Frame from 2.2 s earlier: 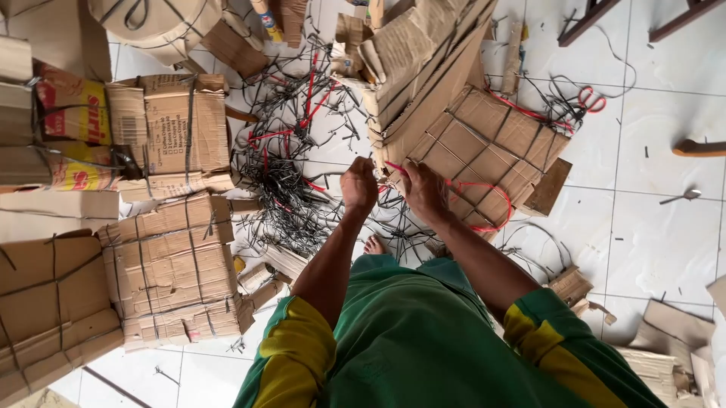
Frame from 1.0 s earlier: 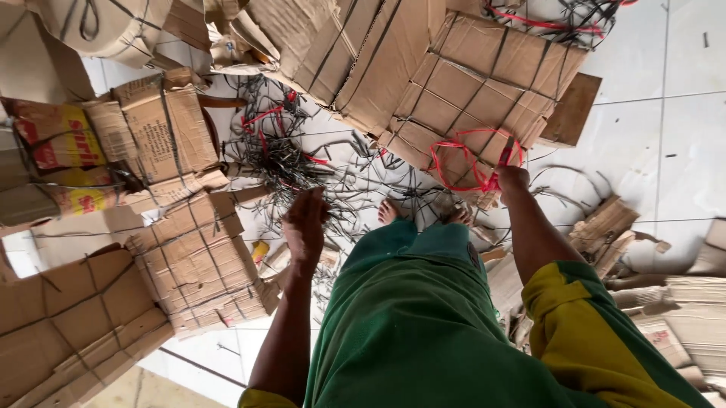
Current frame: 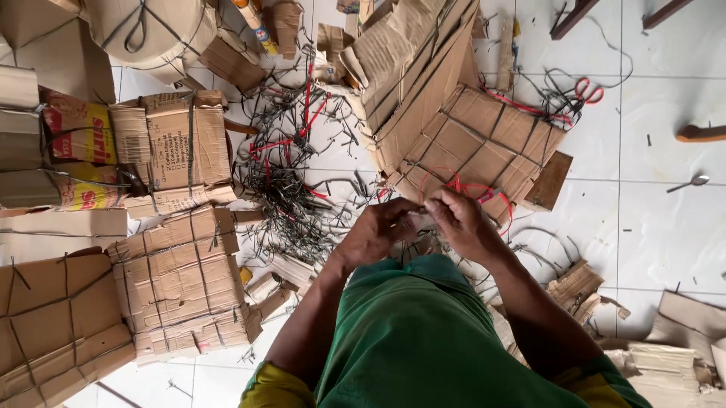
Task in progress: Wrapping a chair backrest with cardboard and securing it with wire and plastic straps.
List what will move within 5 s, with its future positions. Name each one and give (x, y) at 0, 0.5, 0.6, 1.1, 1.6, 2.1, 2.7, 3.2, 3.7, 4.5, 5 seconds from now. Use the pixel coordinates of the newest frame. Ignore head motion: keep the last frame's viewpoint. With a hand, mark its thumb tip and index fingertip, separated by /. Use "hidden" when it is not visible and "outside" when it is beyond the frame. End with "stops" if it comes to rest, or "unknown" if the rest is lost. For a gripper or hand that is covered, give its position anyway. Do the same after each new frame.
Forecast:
length of black plastic strap: (417, 211) (421, 165) (437, 154) outside outside outside outside outside outside (456, 83) (388, 172)
left hand: (422, 222)/(431, 214) (246, 148)/(254, 151) (230, 133)/(246, 131) (259, 2)/outside outside outside outside outside outside (346, 115)/(353, 115) (349, 160)/(354, 168)
right hand: (428, 206)/(426, 217) (584, 192)/(581, 209) (649, 199)/(629, 183) (586, 90)/(580, 87) (583, 7)/(570, 6) outside outside outside outside (450, 117)/(444, 118) (415, 185)/(410, 187)

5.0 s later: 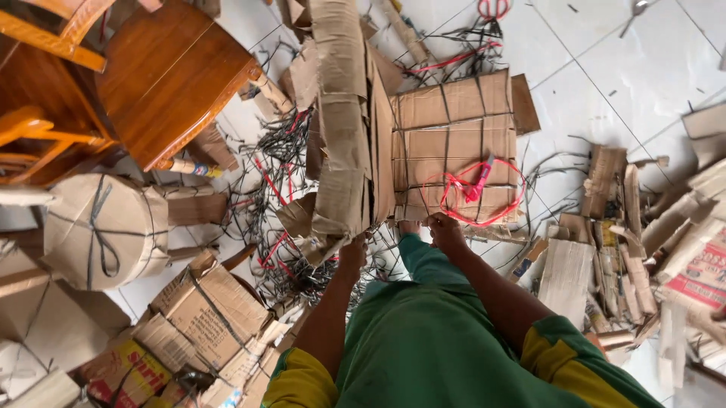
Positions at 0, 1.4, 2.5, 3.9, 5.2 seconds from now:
length of black plastic strap: (397, 223) (386, 199) (387, 230) (379, 228) (381, 235)
left hand: (357, 236)/(366, 239) (376, 221)/(384, 232) (367, 227)/(375, 232) (385, 235)/(388, 236) (379, 235)/(384, 235)
right hand: (429, 219)/(425, 223) (398, 165)/(394, 168) (400, 228)/(393, 230) (383, 235)/(381, 230) (390, 242)/(387, 243)

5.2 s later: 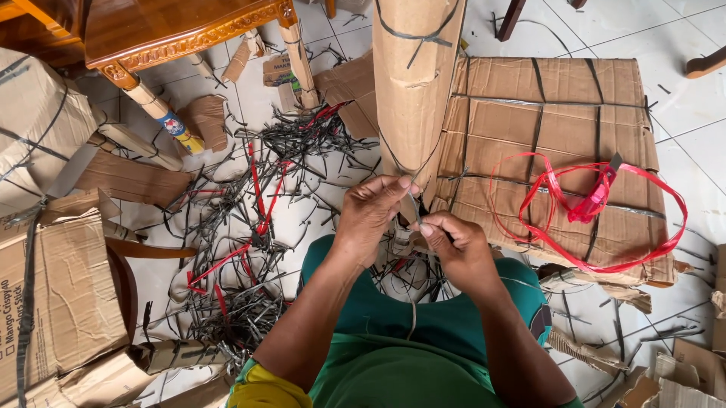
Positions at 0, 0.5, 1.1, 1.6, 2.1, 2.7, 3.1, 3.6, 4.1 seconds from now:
length of black plastic strap: (411, 190) (423, 186) (402, 195) (407, 195) (405, 190) (394, 187) (405, 196) (403, 189) (410, 192)
left hand: (409, 178)/(419, 187) (423, 247)/(437, 251) (382, 202)/(400, 200) (407, 186)/(409, 199) (401, 188)/(405, 194) (402, 195)/(395, 181) (404, 200)/(408, 198) (393, 195)/(393, 189) (405, 197)/(405, 195)
right hand: (424, 220)/(416, 224) (442, 190)/(437, 207) (402, 194)/(404, 214) (413, 213)/(411, 217) (434, 186)/(421, 172) (409, 197)/(407, 182) (423, 200)/(413, 211) (431, 190)/(428, 182) (435, 178)/(427, 182)

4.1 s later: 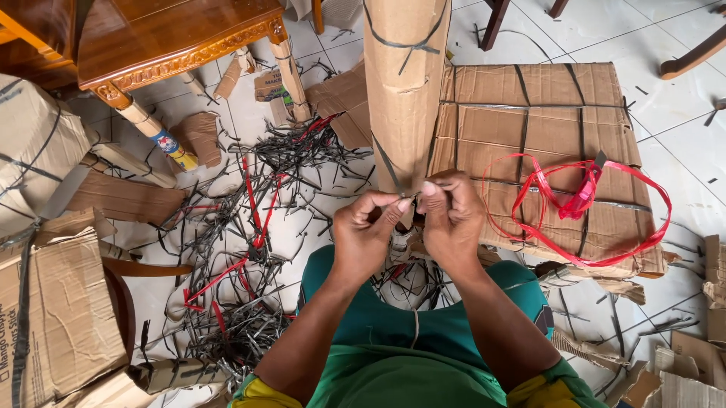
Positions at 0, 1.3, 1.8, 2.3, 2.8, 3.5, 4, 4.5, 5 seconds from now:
length of black plastic strap: (406, 194) (411, 162) (403, 162) (417, 165) (418, 159) (414, 170) (415, 167) stops
left hand: (402, 199)/(401, 197) (365, 121)/(365, 137) (363, 129)/(368, 143) (382, 147)/(381, 157) (397, 166)/(389, 176) (396, 163)/(399, 172) (394, 172)/(395, 170) (391, 191)/(401, 191) (442, 213)/(458, 210)
right hand: (430, 179)/(422, 183) (476, 137)/(464, 159) (381, 198)/(373, 211) (484, 147)/(465, 169) (450, 169)/(426, 189) (458, 182)/(436, 193) (494, 181)/(476, 189) (466, 202)/(455, 213) (469, 157)/(454, 170)

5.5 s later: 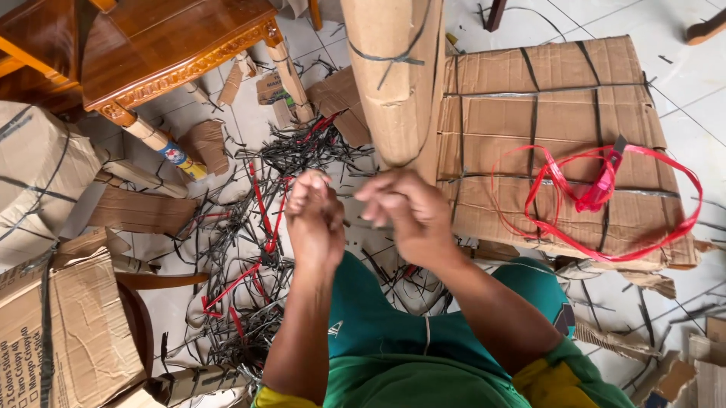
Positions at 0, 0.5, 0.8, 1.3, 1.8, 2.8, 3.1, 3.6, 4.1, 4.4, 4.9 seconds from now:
length of black plastic strap: (391, 168) (405, 184) (402, 174) (399, 171) (402, 218) (400, 227) (404, 231) (400, 231) (394, 231) (396, 230) (404, 228)
left hand: (321, 177)/(325, 179) (364, 159)/(368, 167) (343, 143)/(348, 154) (338, 153)/(348, 167) (369, 198)/(371, 215) (361, 222)/(365, 234) (393, 242)/(380, 239) (402, 254)/(399, 245) (388, 241)/(386, 235) (390, 251)/(367, 237) (394, 251)/(392, 247)
right hand: (393, 188)/(381, 197) (469, 176)/(453, 186) (471, 160)/(454, 178) (459, 150)/(450, 172) (461, 212)/(449, 235) (432, 269)/(422, 281) (444, 245)/(435, 250) (411, 253)/(400, 234) (410, 259)/(397, 229) (407, 253)/(397, 232) (429, 224)/(422, 227)

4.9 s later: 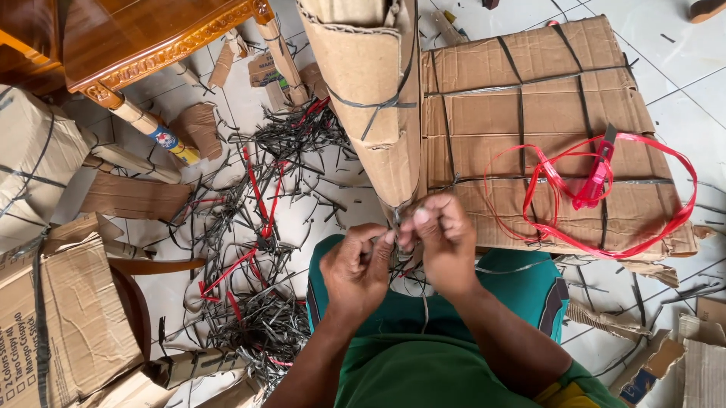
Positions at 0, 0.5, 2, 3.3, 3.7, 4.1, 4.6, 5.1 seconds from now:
pink utility knife with red cord: (598, 169) (598, 169) (616, 155) (424, 231) (419, 239) (588, 154) (598, 155) (598, 155)
length of black plastic strap: (397, 213) (400, 208) (426, 233) (388, 225) (396, 243) (450, 296) (462, 266) (410, 284)
left hand: (386, 236)/(384, 232) (368, 223)/(372, 221) (411, 221)/(438, 205) (385, 236)/(388, 236) (390, 257)/(392, 265) (376, 238)/(384, 248) (426, 251)/(431, 253) (236, 230)/(237, 239)
right hand: (422, 209)/(416, 212) (447, 186)/(444, 195) (615, 173)/(636, 174) (432, 239)/(425, 222) (429, 249)/(425, 232) (585, 176)/(593, 150) (447, 307)/(442, 252) (527, 298)/(525, 299)

